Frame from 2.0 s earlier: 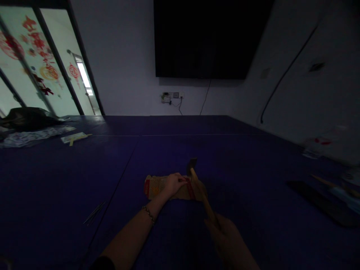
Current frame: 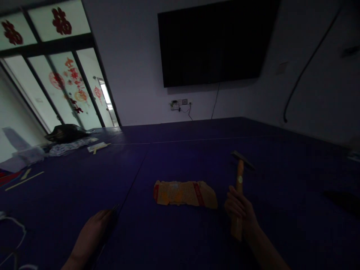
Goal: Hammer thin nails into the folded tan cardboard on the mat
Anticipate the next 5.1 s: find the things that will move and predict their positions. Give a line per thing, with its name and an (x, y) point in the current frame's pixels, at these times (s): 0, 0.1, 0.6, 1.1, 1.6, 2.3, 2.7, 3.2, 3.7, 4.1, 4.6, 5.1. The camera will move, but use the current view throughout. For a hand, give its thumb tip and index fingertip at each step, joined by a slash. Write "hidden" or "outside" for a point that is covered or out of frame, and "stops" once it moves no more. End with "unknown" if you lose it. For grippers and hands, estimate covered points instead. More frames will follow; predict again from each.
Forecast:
wooden-handled hammer: (240, 187) (239, 188) (239, 188) (238, 188) (233, 188) (232, 190) (230, 190) (230, 190) (226, 191) (224, 192) (221, 189) (207, 200)
thin metal nail: hidden hidden hidden (122, 200) (190, 182) (194, 185) stops
left hand: (106, 222)/(116, 214) (107, 222)/(116, 214) (107, 215)/(112, 214) (118, 197)/(118, 199) (189, 181)/(191, 184) (194, 187)/(195, 189) stops
right hand: (231, 191)/(237, 196) (231, 191)/(237, 196) (231, 190)/(238, 199) (229, 190)/(235, 198) (225, 192)/(231, 200) (226, 195)/(232, 201) (225, 195)/(229, 200) (224, 195)/(230, 201) (221, 197)/(226, 203) (220, 198)/(224, 203) (217, 195)/(223, 203) (208, 224)/(215, 233)

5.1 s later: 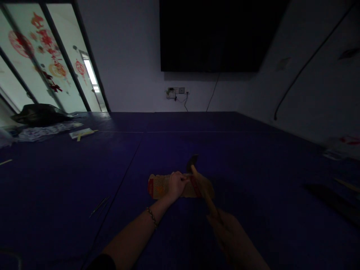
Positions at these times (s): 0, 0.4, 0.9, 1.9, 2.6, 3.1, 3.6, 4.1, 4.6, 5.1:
wooden-handled hammer: (205, 193) (204, 191) (218, 179) (223, 177) (222, 177) (219, 177) (214, 178) stops
thin metal nail: hidden hidden hidden hidden hidden (131, 175) (182, 174) (184, 175) (179, 170) (182, 175)
left hand: (188, 181)/(188, 181) (188, 180)/(189, 181) (188, 181)/(189, 181) (114, 194)/(117, 194) unknown
right hand: (205, 217)/(211, 225) (204, 217)/(210, 225) (212, 190)/(219, 201) (219, 181)/(225, 190) (219, 182)/(223, 190) (215, 182)/(220, 192) (209, 183)/(214, 191) (209, 185)/(215, 194) stops

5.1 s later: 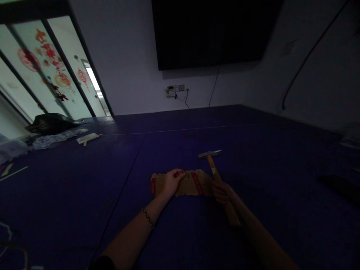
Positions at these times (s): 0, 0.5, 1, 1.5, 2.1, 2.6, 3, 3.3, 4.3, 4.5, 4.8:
wooden-handled hammer: (217, 178) (217, 178) (218, 178) (218, 178) (218, 178) (218, 179) (218, 178) (218, 179) (199, 189) stops
left hand: (184, 174)/(184, 174) (185, 174)/(187, 176) (184, 173)/(184, 164) (185, 175)/(185, 178) (186, 178)/(186, 178) (188, 177)/(188, 177) (186, 178)/(187, 177) stops
right hand: (212, 182)/(220, 191) (213, 182)/(222, 191) (212, 183)/(221, 191) (213, 182)/(222, 191) (213, 183)/(222, 192) (212, 183)/(222, 192) (213, 183)/(221, 191) (213, 183)/(222, 192) (203, 218)/(207, 223) stops

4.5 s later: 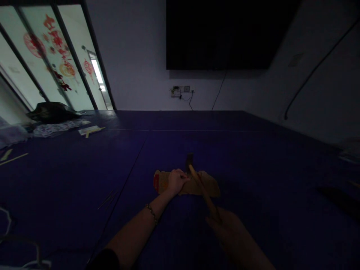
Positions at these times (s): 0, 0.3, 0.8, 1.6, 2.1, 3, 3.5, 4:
wooden-handled hammer: (203, 190) (202, 191) (210, 187) (232, 176) (232, 175) (232, 176) (229, 176) (218, 179)
thin metal nail: hidden hidden hidden hidden hidden hidden (142, 174) (182, 175)
left hand: (188, 179)/(188, 180) (189, 179)/(188, 179) (190, 179)/(189, 180) (178, 174)/(179, 171) unknown
right hand: (206, 219)/(210, 224) (205, 220)/(209, 225) (209, 211)/(215, 219) (226, 180)/(231, 191) (226, 180)/(232, 192) (225, 180)/(231, 193) (224, 181)/(229, 192) (213, 182)/(217, 193)

